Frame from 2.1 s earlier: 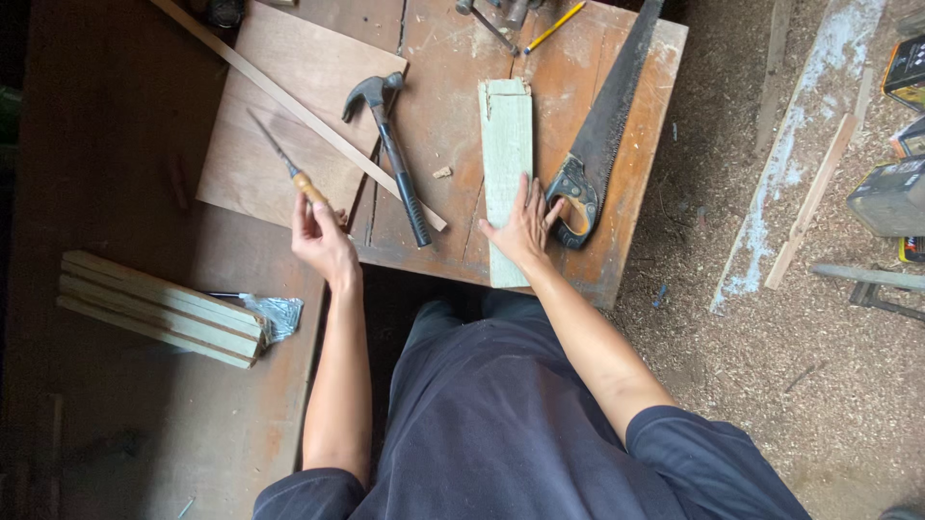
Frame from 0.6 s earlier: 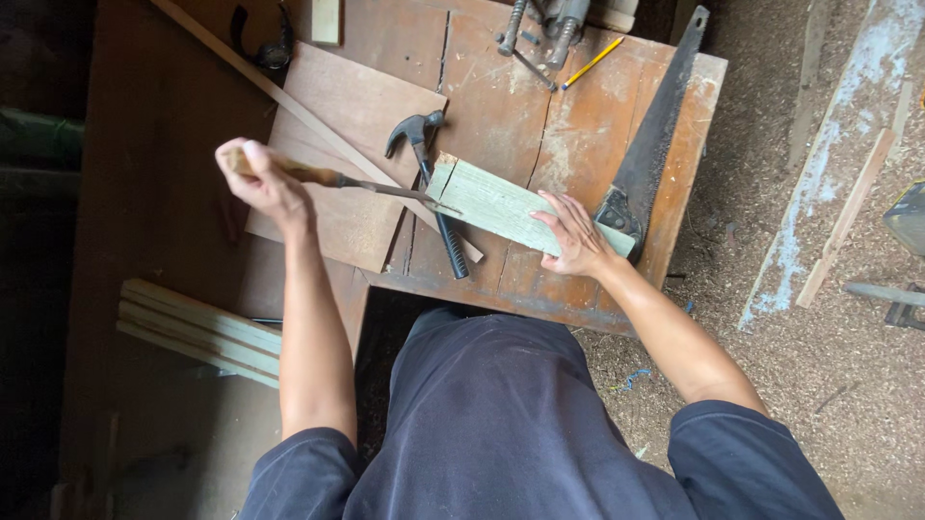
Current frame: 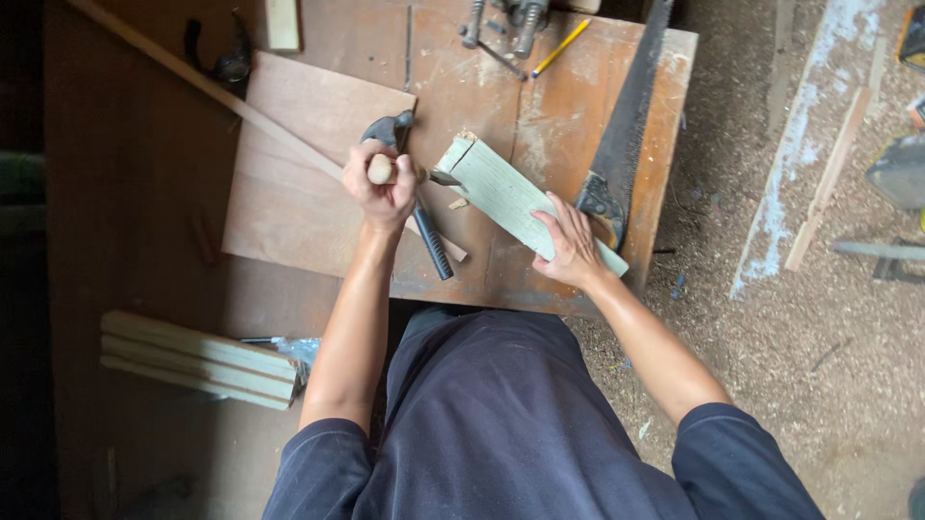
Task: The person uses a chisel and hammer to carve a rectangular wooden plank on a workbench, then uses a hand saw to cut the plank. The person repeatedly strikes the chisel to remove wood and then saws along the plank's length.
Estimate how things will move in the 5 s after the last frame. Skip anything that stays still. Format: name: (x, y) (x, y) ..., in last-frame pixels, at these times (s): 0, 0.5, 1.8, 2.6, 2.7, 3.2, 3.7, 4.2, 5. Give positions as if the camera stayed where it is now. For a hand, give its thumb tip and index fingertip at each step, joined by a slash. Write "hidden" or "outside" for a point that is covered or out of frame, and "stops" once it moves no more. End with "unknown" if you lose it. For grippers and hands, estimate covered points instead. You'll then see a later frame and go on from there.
wooden-handled chisel: (413, 173) (455, 158) (470, 160) (452, 130) (452, 132) (456, 131) (472, 131) (469, 115) (442, 125)
pale green notched wooden plank: (525, 207) (533, 201) (527, 211) (523, 207) (531, 215) (531, 215) (531, 215) (531, 215) (505, 221)
black-handled claw hammer: (413, 199) (413, 199) (413, 199) (413, 199) (413, 199) (438, 197) (560, 281) (647, 247) (552, 218)
left hand: (403, 152)/(385, 150) (469, 147)/(448, 148) (483, 140)/(469, 141) (444, 68)/(439, 81) (447, 69)/(441, 81) (456, 74)/(446, 82) (478, 85)/(464, 94) (486, 72)/(479, 91) (438, 74)/(438, 89)
right hand: (541, 259)/(536, 209) (525, 257)/(530, 210) (521, 263)/(528, 215) (515, 258)/(523, 216) (495, 253)/(506, 222) (453, 226)/(457, 213) (578, 301)/(565, 289) (674, 277)/(652, 249) (554, 257)/(564, 244)

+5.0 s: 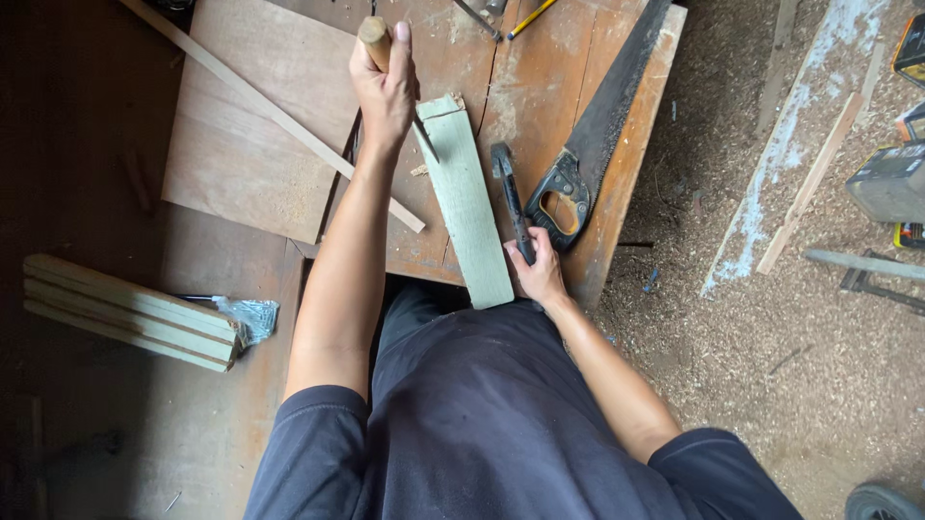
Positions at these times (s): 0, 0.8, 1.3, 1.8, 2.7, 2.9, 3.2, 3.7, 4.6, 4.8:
wooden-handled chisel: (402, 90) (407, 89) (405, 105) (408, 108) (408, 108) (407, 107) (407, 110) (407, 108) (391, 111) (378, 104)
pale green notched wooden plank: (464, 202) (438, 218) (438, 218) (438, 218) (438, 218) (438, 218) (438, 218) (438, 218) (438, 218) (453, 215)
black-handled claw hammer: (515, 205) (564, 102) outside outside outside outside outside outside (488, 118) (473, 161)
left hand: (401, 30)/(401, 48) (425, 38)/(417, 66) (421, 54)/(416, 77) (428, 61)/(421, 83) (422, 53)/(416, 78) (423, 58)/(420, 79) (424, 55)/(416, 80) (422, 57)/(418, 77) (399, 49)/(392, 76) (373, 48)/(369, 69)
right hand: (512, 246)/(524, 234) (573, 139)/(572, 138) outside outside outside outside (544, 24)/(559, 18) outside (483, 168)/(501, 172) (461, 206)/(484, 202)

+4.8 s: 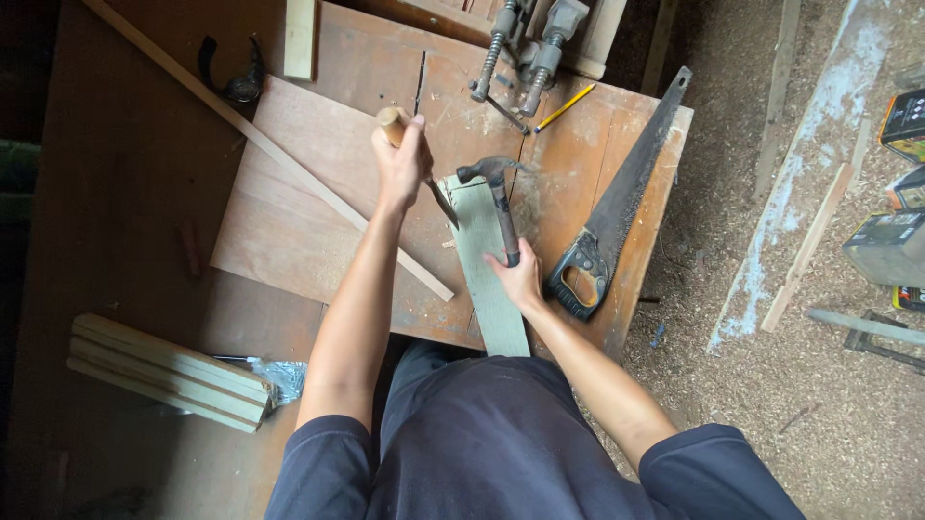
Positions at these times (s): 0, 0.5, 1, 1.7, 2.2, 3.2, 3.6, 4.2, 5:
wooden-handled chisel: (419, 166) (429, 167) (439, 166) (442, 218) (456, 191) (457, 175) (457, 167) (433, 178) (441, 146)
black-handled claw hammer: (503, 217) (501, 221) (504, 220) (505, 220) (506, 222) (573, 165) (574, 159) (531, 213) (512, 236)
left hand: (417, 120)/(412, 136) (434, 121)/(433, 143) (454, 126)/(440, 152) (464, 197)/(450, 217) (480, 168)/(462, 191) (476, 153)/(467, 177) (479, 152)/(474, 169) (441, 143)/(433, 170) (451, 89)/(446, 109)
right hand: (485, 254)/(507, 251) (488, 255)/(507, 257) (489, 254)/(507, 254) (489, 251)/(508, 248) (488, 252)/(507, 246) (583, 189)/(605, 180) (578, 197)/(602, 190) (515, 237)/(521, 249) (498, 251)/(502, 261)

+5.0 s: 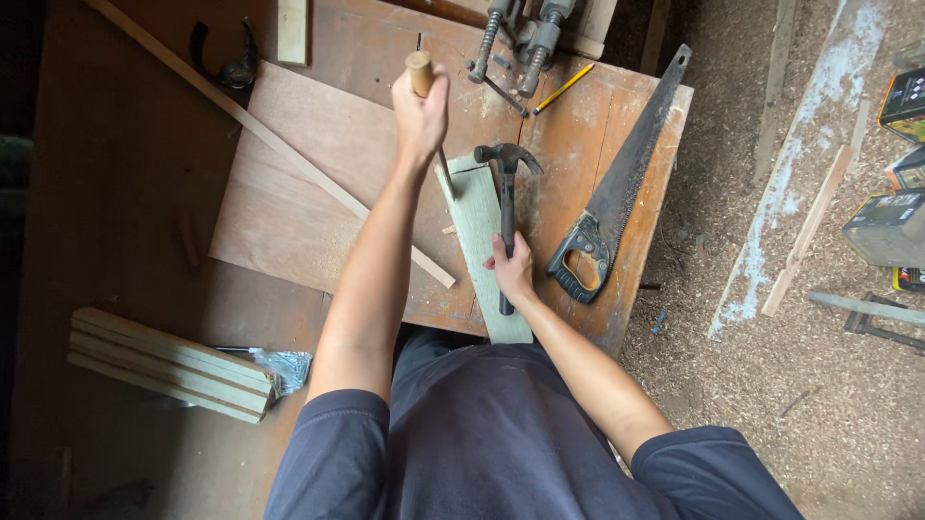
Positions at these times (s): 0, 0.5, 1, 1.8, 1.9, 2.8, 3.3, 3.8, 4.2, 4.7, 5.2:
wooden-handled chisel: (432, 127) (438, 142) (443, 136) (417, 124) (389, 131) (372, 161) (391, 137) (361, 200) (374, 184) (371, 216) (362, 211)
left hand: (441, 66)/(437, 88) (446, 106)/(441, 137) (453, 92)/(449, 116) (413, 64)/(416, 72) (367, 70)/(373, 88) (327, 114)/(339, 137) (374, 87)/(380, 101) (297, 175)/(316, 192) (392, 160)/(387, 177) (432, 207)/(425, 206) (418, 195)/(416, 187)

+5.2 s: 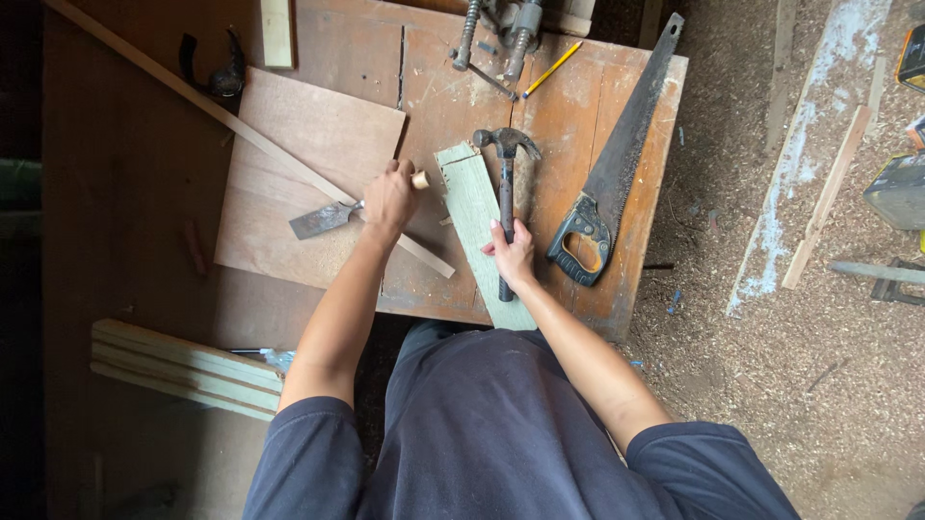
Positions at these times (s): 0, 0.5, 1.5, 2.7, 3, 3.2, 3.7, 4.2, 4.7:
wooden-handled chisel: (358, 205) (383, 219) (399, 173) (471, 182) (469, 186) (452, 197) (447, 202) (452, 193) (445, 185)
pale green notched wooden plank: (481, 237) (473, 238) (459, 176) (504, 151) (499, 151) (484, 142) (485, 159) (487, 136) (484, 126)
black-handled claw hammer: (506, 205) (520, 231) (600, 247) (533, 225) (536, 236) (541, 239) (557, 230) (553, 192) (516, 201)
left hand: (413, 184)/(410, 177) (439, 225)/(469, 207) (449, 204)/(457, 166) (526, 159)/(502, 178) (516, 165)/(498, 184) (505, 143)/(478, 170) (505, 153)/(488, 172) (504, 141)/(486, 161) (488, 128)/(471, 146)
right hand: (492, 223)/(495, 232) (506, 245)/(505, 255) (582, 260)/(583, 271) (491, 251)/(517, 237) (496, 266)/(517, 252) (512, 258)/(520, 252) (529, 237)/(533, 237) (521, 204)/(525, 207) (475, 223)/(500, 214)

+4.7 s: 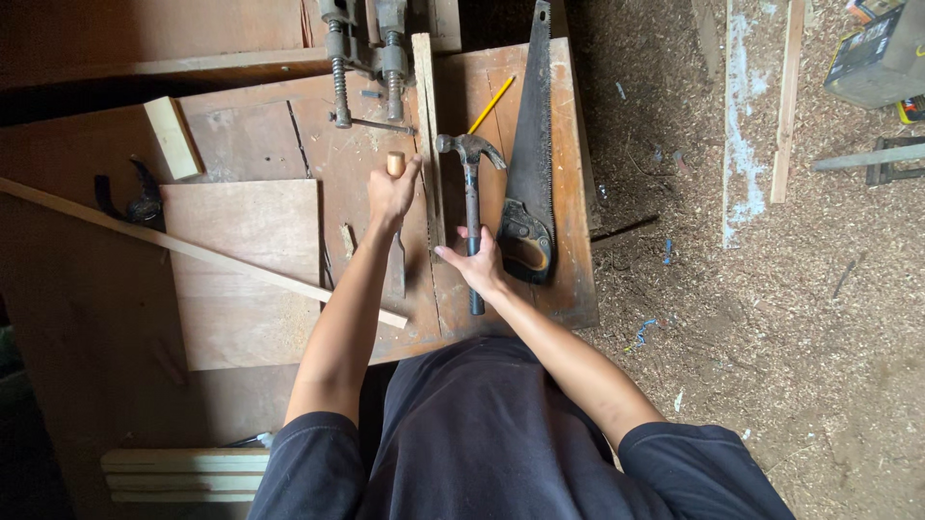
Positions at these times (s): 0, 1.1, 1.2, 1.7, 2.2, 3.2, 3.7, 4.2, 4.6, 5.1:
wooden-handled chisel: (396, 224) (453, 309) (453, 312) (454, 325) (453, 331) (451, 317) stops
black-handled claw hammer: (473, 214) (525, 276) (528, 281) (573, 339) (572, 346) (547, 410) (547, 419) (546, 431) stops
left hand: (417, 156)/(409, 177) (495, 368)/(462, 360) (498, 364)/(464, 358) (483, 334)/(466, 349) (485, 344)/(466, 361) (481, 346)/(469, 352) (485, 348)/(469, 353) stops
right hand: (439, 250)/(463, 230) (525, 304)/(531, 305) (531, 312)/(540, 311) (584, 370)/(585, 370) (584, 377)/(590, 382) (561, 419)/(571, 401) (558, 431)/(571, 410) (551, 436)/(563, 414) (544, 448)/(557, 429) (545, 449)/(558, 424)

